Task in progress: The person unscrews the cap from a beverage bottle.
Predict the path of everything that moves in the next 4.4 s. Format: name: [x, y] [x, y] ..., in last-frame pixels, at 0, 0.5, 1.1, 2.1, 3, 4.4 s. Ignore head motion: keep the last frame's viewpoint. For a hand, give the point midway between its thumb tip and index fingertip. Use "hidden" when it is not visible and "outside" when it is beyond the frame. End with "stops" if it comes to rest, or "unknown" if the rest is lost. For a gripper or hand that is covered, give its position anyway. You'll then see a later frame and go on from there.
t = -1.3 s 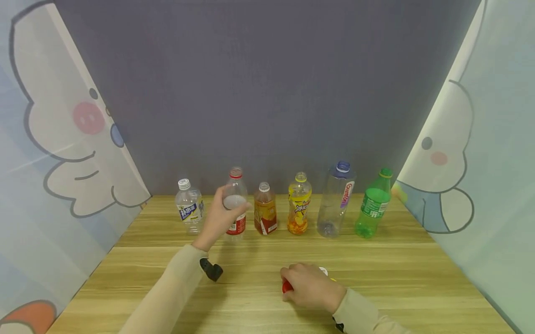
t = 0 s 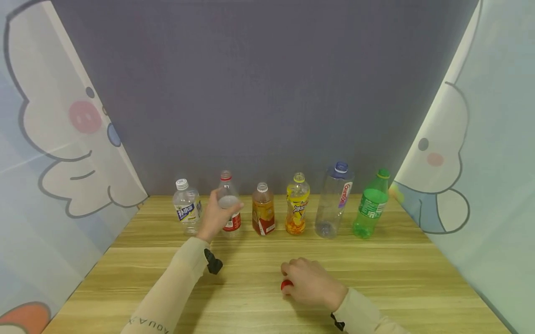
clear bottle with blue and white label: [188, 208] [188, 208] [188, 208] [188, 208] [189, 208] [222, 213]
white bottle cap: [181, 184] [181, 184] [181, 184] [181, 184] [184, 183] [232, 188]
left hand: [228, 197] [228, 201] [229, 203] [185, 194] [183, 200] [224, 207]
right hand: [283, 293] [280, 271] [278, 258] [269, 241] [248, 224] [262, 211]

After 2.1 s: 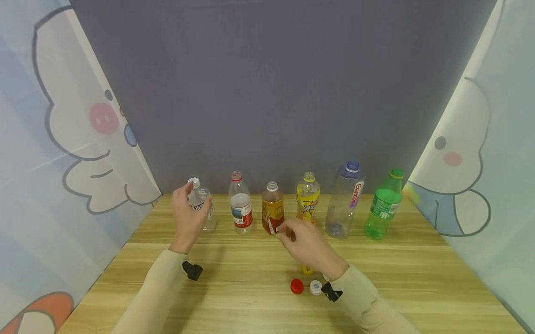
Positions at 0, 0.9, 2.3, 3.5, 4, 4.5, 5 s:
clear bottle with blue and white label: [201, 206] [200, 206] [232, 212] [266, 229] [269, 231] stops
white bottle cap: [194, 182] [195, 182] [242, 187] [289, 213] [293, 221] stops
left hand: [197, 193] [195, 198] [233, 205] [270, 228] [276, 232] stops
right hand: [277, 240] [257, 223] [271, 210] [283, 214] [291, 222] stops

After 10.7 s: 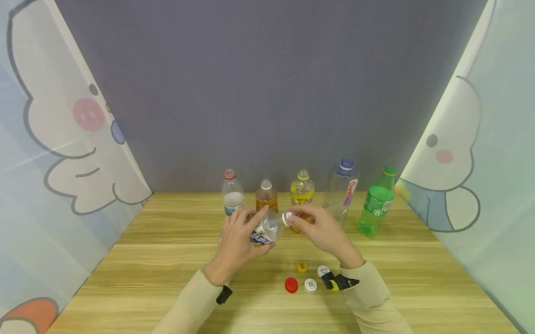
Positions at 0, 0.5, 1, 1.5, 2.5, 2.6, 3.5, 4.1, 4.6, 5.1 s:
clear bottle with blue and white label: [262, 231] [262, 231] [262, 230] [259, 228] [246, 223] [244, 223] [239, 221] [234, 216] [223, 210] [214, 206]
white bottle cap: [288, 219] [289, 218] [290, 217] [294, 216] [287, 236] [286, 239] [281, 262] [280, 267] stops
left hand: [269, 231] [269, 231] [268, 231] [265, 227] [250, 221] [249, 220] [242, 217] [236, 212] [224, 204] [214, 200]
right hand: [287, 219] [289, 221] [290, 221] [292, 221] [284, 242] [283, 246] [278, 271] [276, 277] stops

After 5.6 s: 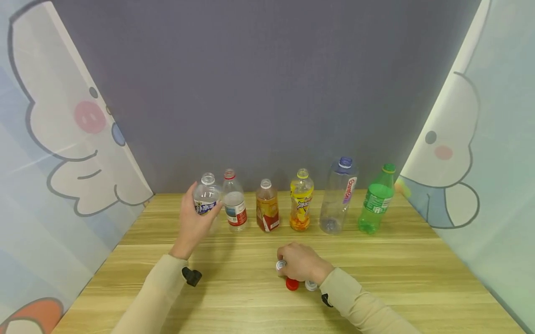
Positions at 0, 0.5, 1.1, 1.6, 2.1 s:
left hand: [204, 195] [200, 195] [198, 197] [198, 200] [196, 208]
right hand: [278, 276] [278, 277] [279, 276] [282, 266] [291, 252]

